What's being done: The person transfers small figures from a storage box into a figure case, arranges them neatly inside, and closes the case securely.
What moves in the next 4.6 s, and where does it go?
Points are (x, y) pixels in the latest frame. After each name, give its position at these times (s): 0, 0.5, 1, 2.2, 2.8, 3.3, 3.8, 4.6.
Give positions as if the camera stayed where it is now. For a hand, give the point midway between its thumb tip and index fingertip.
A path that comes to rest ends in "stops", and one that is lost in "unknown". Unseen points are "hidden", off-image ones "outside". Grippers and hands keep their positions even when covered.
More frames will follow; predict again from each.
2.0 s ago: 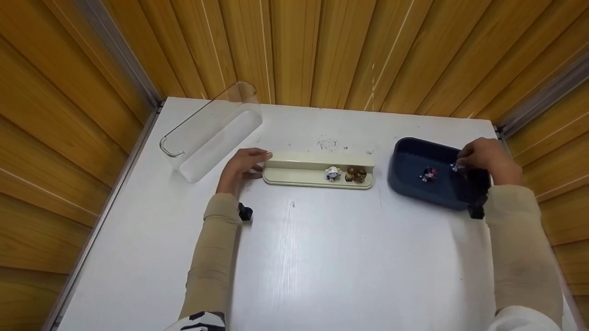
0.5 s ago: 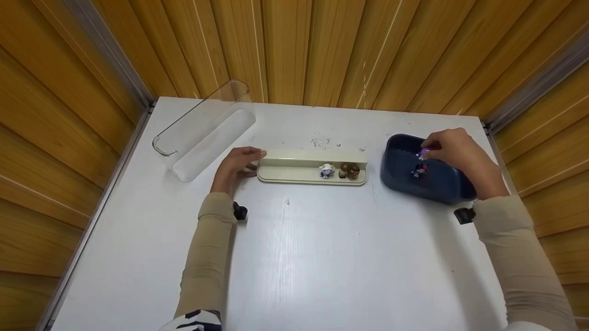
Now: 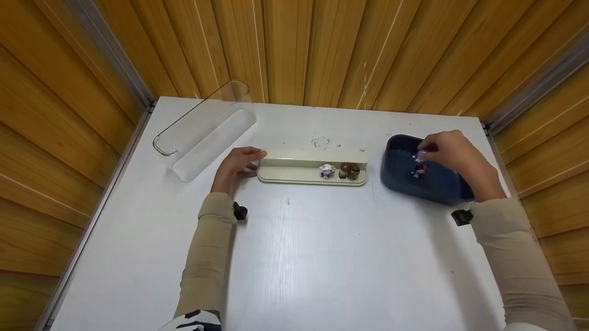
small purple figure: (420, 155) (414, 157) (408, 158) (385, 163) (373, 167) (359, 175) (343, 180) (312, 174)
right hand: (424, 157) (417, 158) (412, 160) (390, 165) (378, 170) (363, 177) (346, 183) (315, 176)

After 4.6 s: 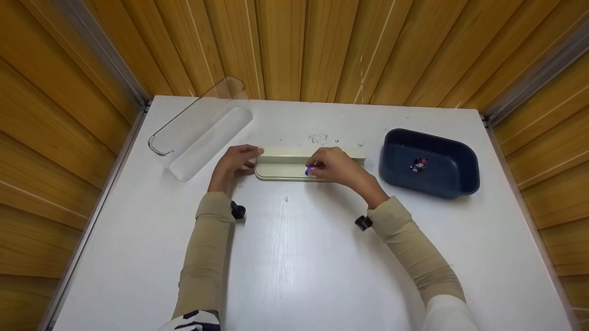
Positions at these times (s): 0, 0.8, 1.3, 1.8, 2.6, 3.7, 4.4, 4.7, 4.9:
right hand: (313, 172) (307, 169) (307, 168) (309, 167) (338, 148) (408, 149) (421, 165) stops

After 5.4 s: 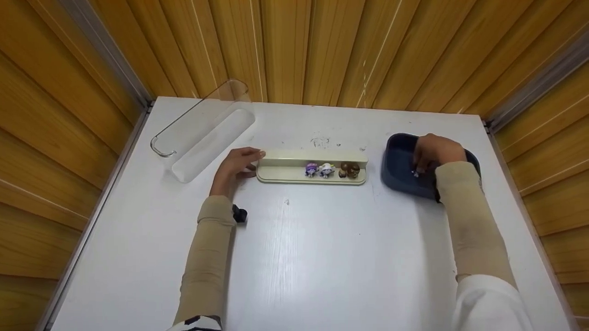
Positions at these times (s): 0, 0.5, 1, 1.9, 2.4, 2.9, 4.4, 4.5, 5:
small red and black figure: (417, 170) (417, 170) (413, 165) (396, 156) (387, 163) (376, 169) (342, 174) (339, 173) (324, 175)
right hand: (423, 170) (422, 170) (415, 170) (400, 163) (391, 172) (378, 179) (344, 183) (341, 183) (326, 185)

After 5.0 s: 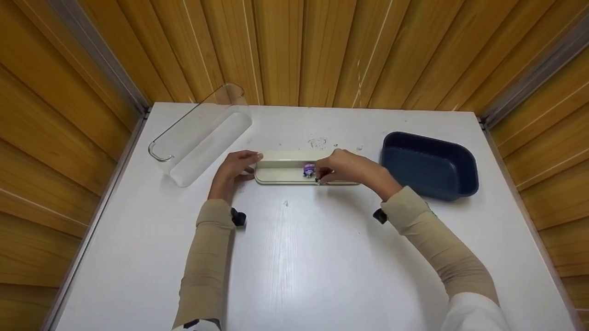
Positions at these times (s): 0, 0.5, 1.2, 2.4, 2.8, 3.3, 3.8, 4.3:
small red and black figure: (321, 175) (311, 176) (301, 177) (291, 163) stops
right hand: (324, 184) (313, 186) (305, 185) (290, 170) stops

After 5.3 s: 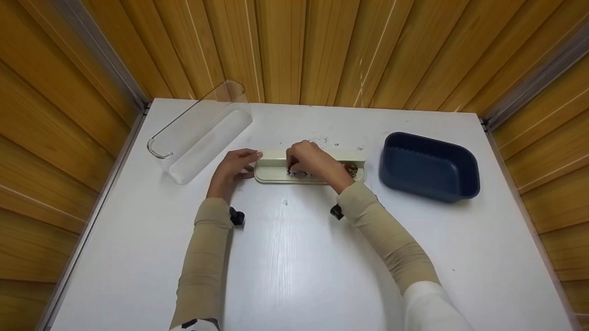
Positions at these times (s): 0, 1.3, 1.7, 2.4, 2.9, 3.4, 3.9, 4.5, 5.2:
left hand: (266, 158) (265, 157) (266, 157) (266, 157) (266, 157) (266, 158) (262, 154) (214, 133) (211, 125)
right hand: (294, 171) (293, 169) (290, 166) (350, 149) (372, 153) (367, 157) stops

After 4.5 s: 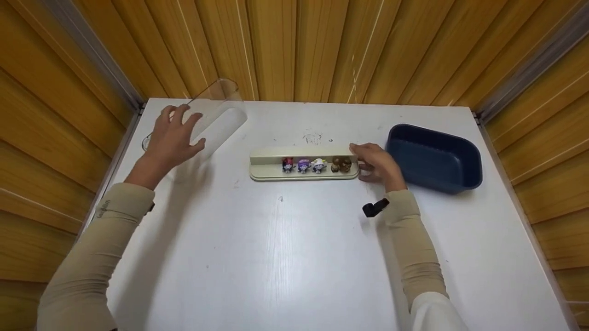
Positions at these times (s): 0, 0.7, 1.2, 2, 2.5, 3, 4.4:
clear plastic case cover: (195, 130) (197, 128) (200, 128) (213, 131) (221, 133) (224, 134) hidden
left hand: (208, 131) (205, 123) (208, 124) (220, 127) (228, 129) (228, 131) unknown

